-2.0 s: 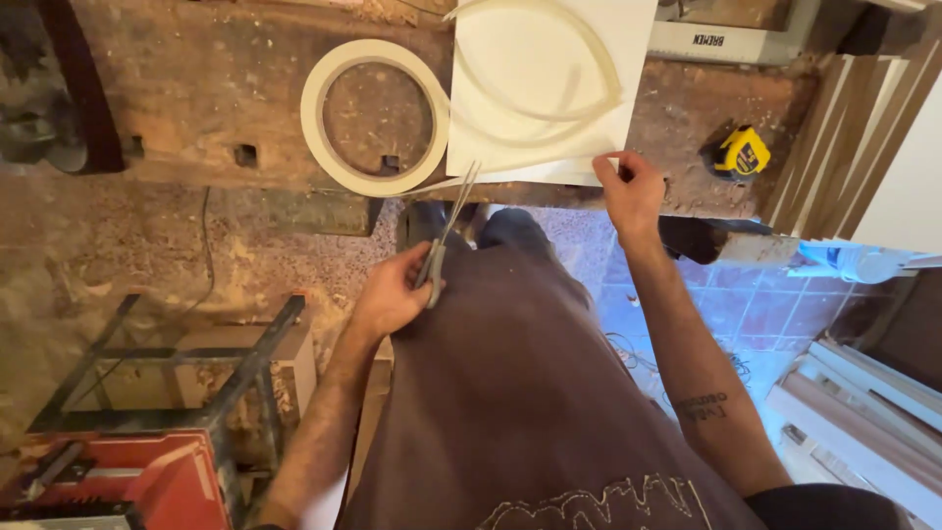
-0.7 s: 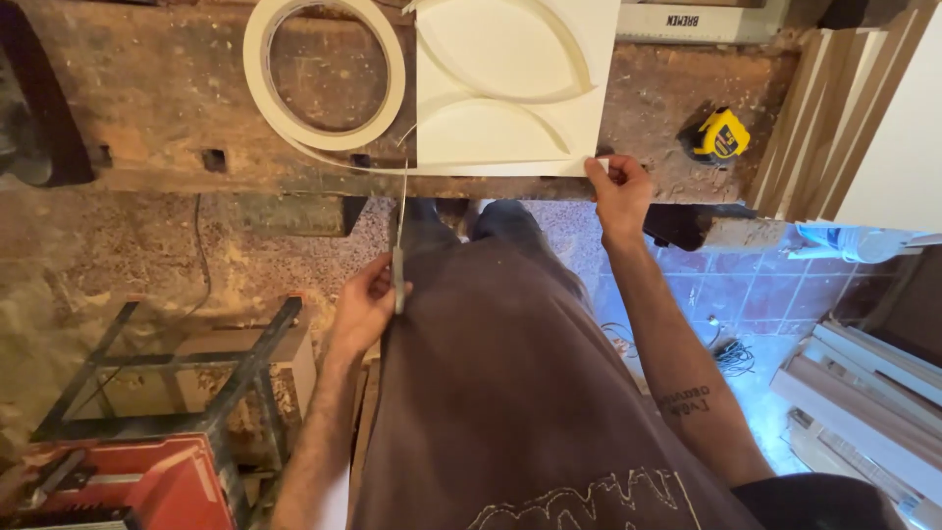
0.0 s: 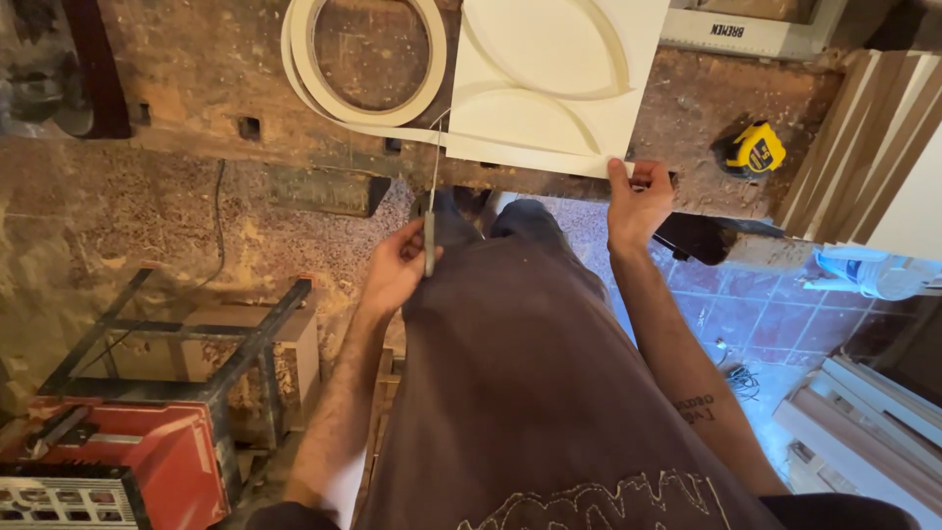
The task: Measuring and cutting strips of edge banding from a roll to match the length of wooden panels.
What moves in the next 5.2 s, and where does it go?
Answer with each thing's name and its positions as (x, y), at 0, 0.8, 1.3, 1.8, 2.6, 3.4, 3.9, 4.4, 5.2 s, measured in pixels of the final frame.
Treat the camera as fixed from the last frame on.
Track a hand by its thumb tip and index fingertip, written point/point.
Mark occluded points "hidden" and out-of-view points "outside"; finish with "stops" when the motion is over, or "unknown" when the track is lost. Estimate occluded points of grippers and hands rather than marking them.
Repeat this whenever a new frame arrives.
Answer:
grey-handled scissors: (433, 206) (433, 203) (434, 205) (424, 205) (417, 202) (336, 208) (423, 183) (405, 207) (288, 109)
roll of cream edge banding: (368, 49) (368, 49) (368, 49) (368, 49) (368, 49) (368, 49) (381, 82) (380, 92) (329, 23)
cream edge banding strip: (523, 91) (523, 91) (523, 91) (523, 91) (475, 82) hidden hidden hidden hidden
cream edge banding strip: hidden (531, 155) (546, 108) (567, 49) (539, 71) stops
left hand: (440, 252)/(427, 224) (440, 253)/(427, 223) (441, 252)/(430, 220) (429, 255)/(416, 222) (418, 246)/(418, 215) (355, 253)/(334, 219) (410, 231)/(419, 199) (397, 258)/(394, 223) (297, 155)/(307, 142)
right hand: (617, 161)/(631, 166) (620, 158)/(630, 166) (633, 135)/(642, 143) (665, 87)/(675, 101) (494, 131)/(505, 132) (367, 181)/(364, 164) (519, 159)/(524, 157) (605, 160)/(611, 162) (631, 138)/(637, 140)

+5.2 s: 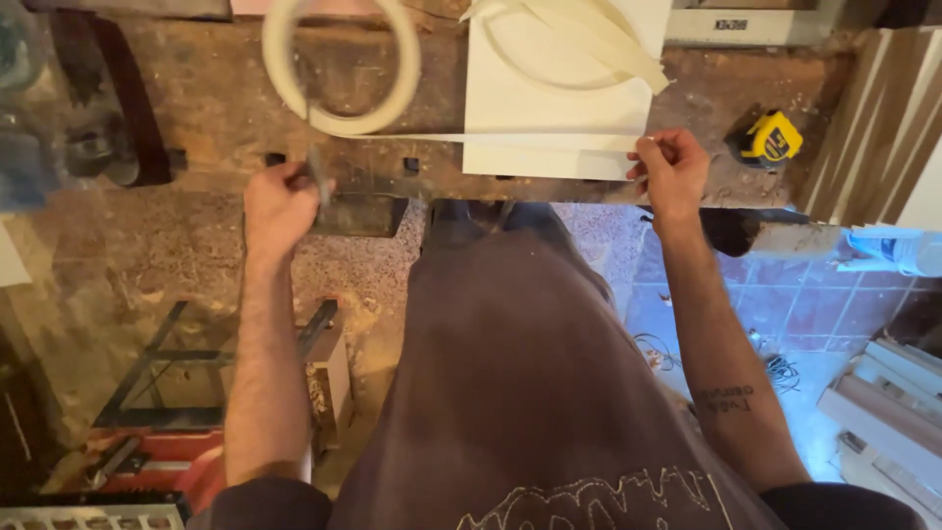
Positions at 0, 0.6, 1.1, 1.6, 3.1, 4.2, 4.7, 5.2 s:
grey-handled scissors: (311, 144) (319, 188) (428, 254) (453, 213) (363, 207) (418, 209) (452, 231) (460, 215)
roll of cream edge banding: (341, 59) (292, 78) (335, 63) stops
left hand: (322, 186)/(330, 173) (349, 232)/(340, 228) (444, 284)/(438, 269) (469, 261)/(458, 237) (376, 258)/(375, 233) (433, 257)/(416, 232) (459, 278)/(452, 249) (474, 260)/(459, 232)
right hand: (640, 139)/(646, 140) (641, 148)/(648, 150) (639, 150)/(643, 154) (637, 151)/(643, 154) (402, 155)/(399, 153) (629, 151)/(648, 153) (621, 150)/(643, 152) (620, 152)/(644, 154)

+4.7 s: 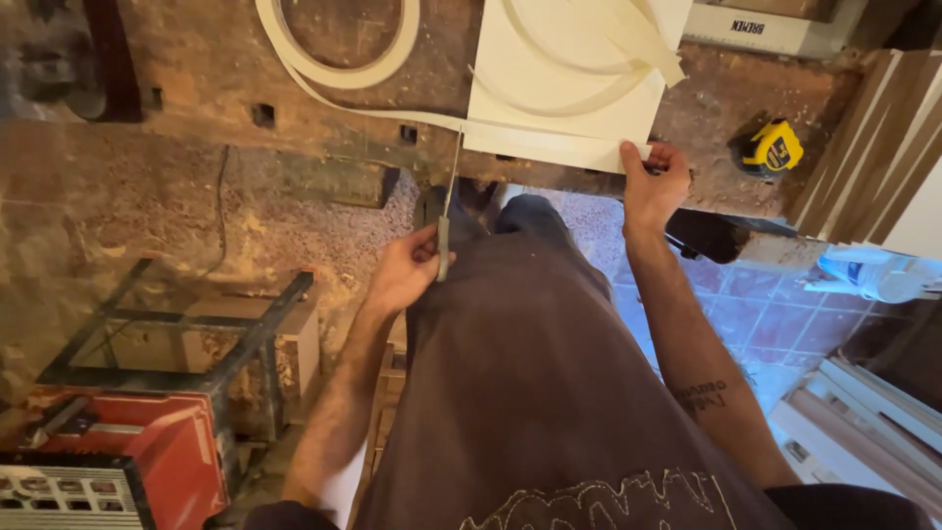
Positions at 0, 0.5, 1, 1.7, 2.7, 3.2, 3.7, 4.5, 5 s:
grey-handled scissors: (447, 209) (458, 193) (450, 198) (429, 200) (410, 141) (444, 214) (453, 201) (443, 196) (437, 201)
roll of cream edge banding: (341, 16) (341, 16) (341, 16) (341, 16) (345, 38) stops
cream edge banding strip: hidden hidden (551, 147) (564, 80) stops
cream edge banding strip: hidden hidden hidden hidden hidden hidden hidden (561, 142) (568, 93)
left hand: (451, 258)/(445, 228) (468, 241)/(454, 211) (458, 245)/(449, 215) (437, 253)/(420, 217) (421, 185)/(408, 159) (447, 266)/(436, 234) (461, 250)/(446, 219) (449, 245)/(440, 214) (444, 255)/(429, 219)
right hand: (628, 145)/(650, 150) (628, 146)/(651, 152) (636, 147)/(651, 153) (639, 136)/(678, 118) (632, 141)/(639, 137) (642, 154)/(653, 153) (641, 155)/(648, 155) (659, 150)/(662, 152) (649, 116)/(668, 109)

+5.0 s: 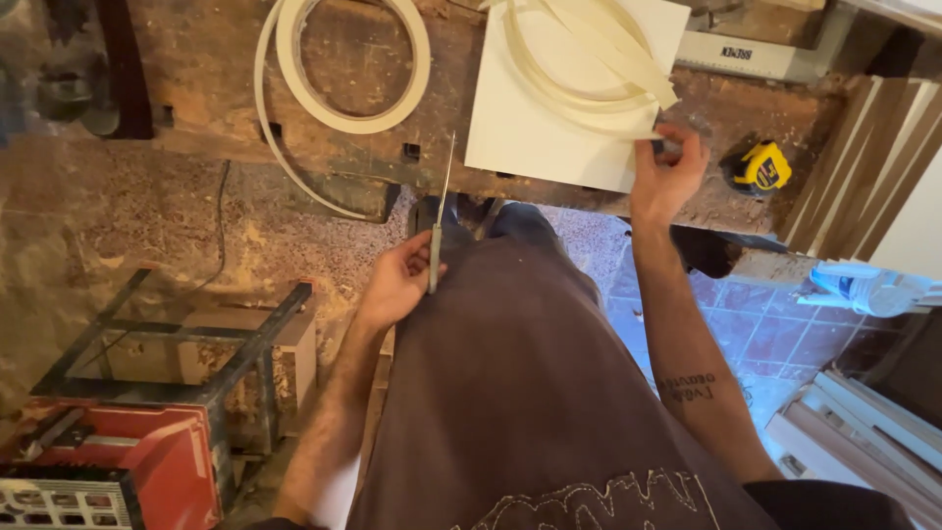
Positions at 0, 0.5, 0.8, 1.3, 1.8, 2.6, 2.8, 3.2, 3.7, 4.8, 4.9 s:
grey-handled scissors: (440, 216) (410, 213) (376, 204) (391, 154) (392, 148) (316, 185) (344, 127) outside (431, 241) (444, 213) (443, 216)
roll of cream edge banding: (353, 57) (353, 57) (353, 57) (353, 57) (353, 57) (369, 176) (381, 169) (325, 18) (296, 7) stops
cream edge banding strip: (567, 115) (561, 94) (564, 87) (564, 87) (564, 87) (564, 87) (564, 87) (564, 87) (564, 87) hidden hidden
left hand: (446, 269)/(432, 233) (416, 265)/(402, 229) (389, 257)/(370, 215) (376, 198)/(369, 201) (408, 158)/(408, 160) (359, 218)/(320, 196) (362, 172)/(324, 147) (290, 44)/outside (446, 256)/(419, 239) (457, 259)/(444, 231) (456, 263)/(443, 234)
right hand: (644, 138)/(663, 132) (634, 134)/(655, 125) (574, 156)/(589, 148) (368, 222)/(383, 214) (385, 209)/(401, 207) (589, 152)/(590, 159) (605, 151)/(604, 158) (649, 171)/(648, 183) (653, 173)/(654, 180) (658, 155)/(657, 164) (648, 154)/(648, 159)

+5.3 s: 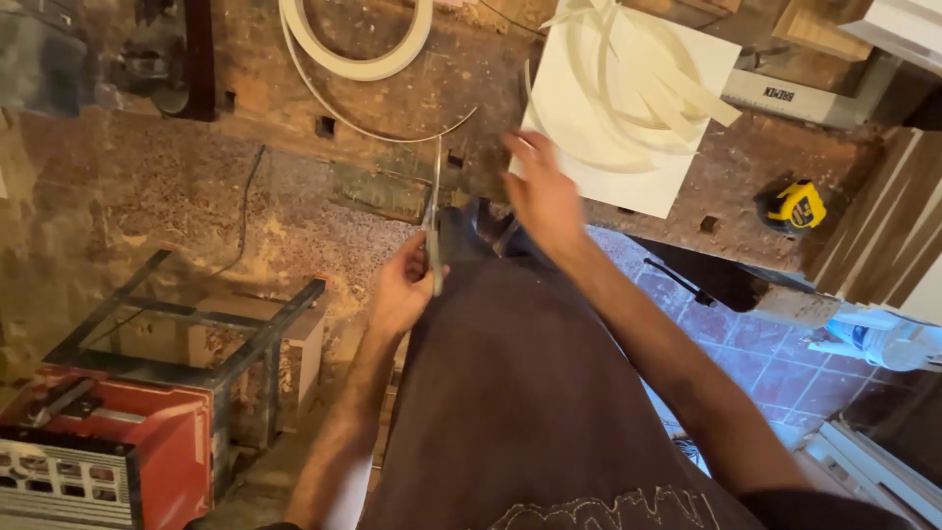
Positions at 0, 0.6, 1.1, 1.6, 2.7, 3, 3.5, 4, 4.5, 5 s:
grey-handled scissors: (434, 224) (411, 168) (393, 199) (483, 228) (486, 210) (474, 207) (415, 200) (389, 150) (490, 244) (497, 225)
roll of cream edge banding: (358, 12) outside outside outside outside outside outside (394, 36) (444, 71) (463, 56)
cream edge banding strip: hidden hidden hidden hidden (617, 118) (597, 127) (597, 127) (597, 127) (597, 127) hidden
left hand: (446, 271)/(426, 237) (431, 177)/(420, 169) (415, 208)/(392, 207) (486, 271)/(476, 245) (490, 253)/(483, 227) (477, 254)/(468, 224) (420, 250)/(415, 217) (401, 192)/(395, 187) (479, 289)/(481, 258) (499, 268)/(491, 241)
right hand: (509, 178)/(507, 140) (593, 191)/(593, 187) (674, 199)/(682, 195) (677, 192)/(691, 191) (696, 182)/(702, 189) (665, 166)/(680, 172) (468, 130)/(461, 85) (513, 186)/(515, 179) (647, 191)/(658, 189) (682, 200)/(693, 199)

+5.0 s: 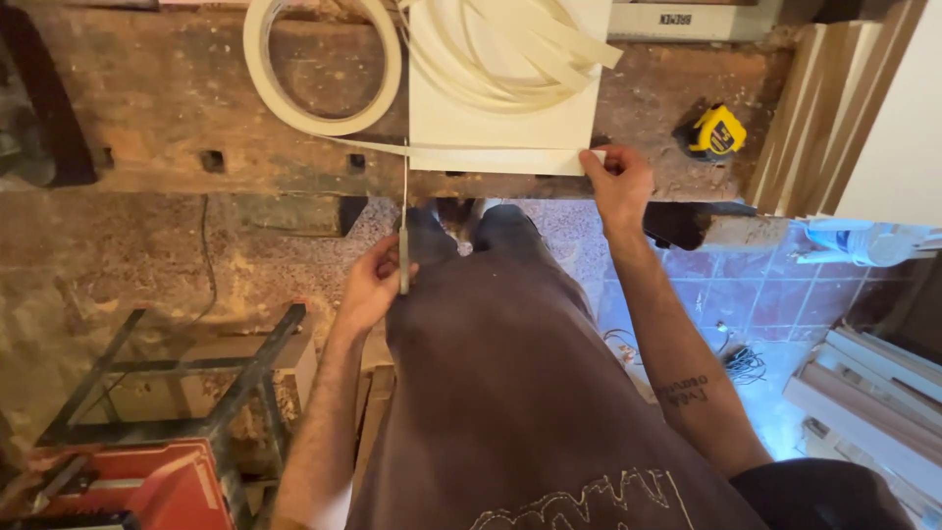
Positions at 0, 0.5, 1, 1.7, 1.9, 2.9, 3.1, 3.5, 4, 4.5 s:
grey-handled scissors: (403, 224) (402, 212) (400, 208) (403, 213) (405, 216) (290, 127) (243, 128) (241, 151) (258, 161) (331, 230)
roll of cream edge banding: (324, 57) (322, 60) (322, 60) (322, 60) (322, 60) (322, 60) (302, 66) (276, 67) (266, 57) (280, 79)
cream edge banding strip: hidden hidden hidden hidden (493, 154) (463, 140) stops
left hand: (415, 266)/(404, 240) (415, 257)/(402, 228) (411, 252)/(400, 225) (414, 256)/(405, 232) (416, 260)/(407, 233) (306, 165)/(292, 165) (262, 167)/(252, 161) (255, 190)/(252, 176) (280, 204)/(281, 194) (355, 263)/(339, 238)
right hand: (586, 155)/(599, 152) (575, 156)/(591, 150) (582, 154)/(595, 158) (584, 149)/(593, 152) (590, 143)/(599, 145) (326, 225)/(322, 176) (318, 193)/(323, 188) (489, 149)/(493, 144) (562, 163)/(571, 155) (581, 157)/(590, 150)

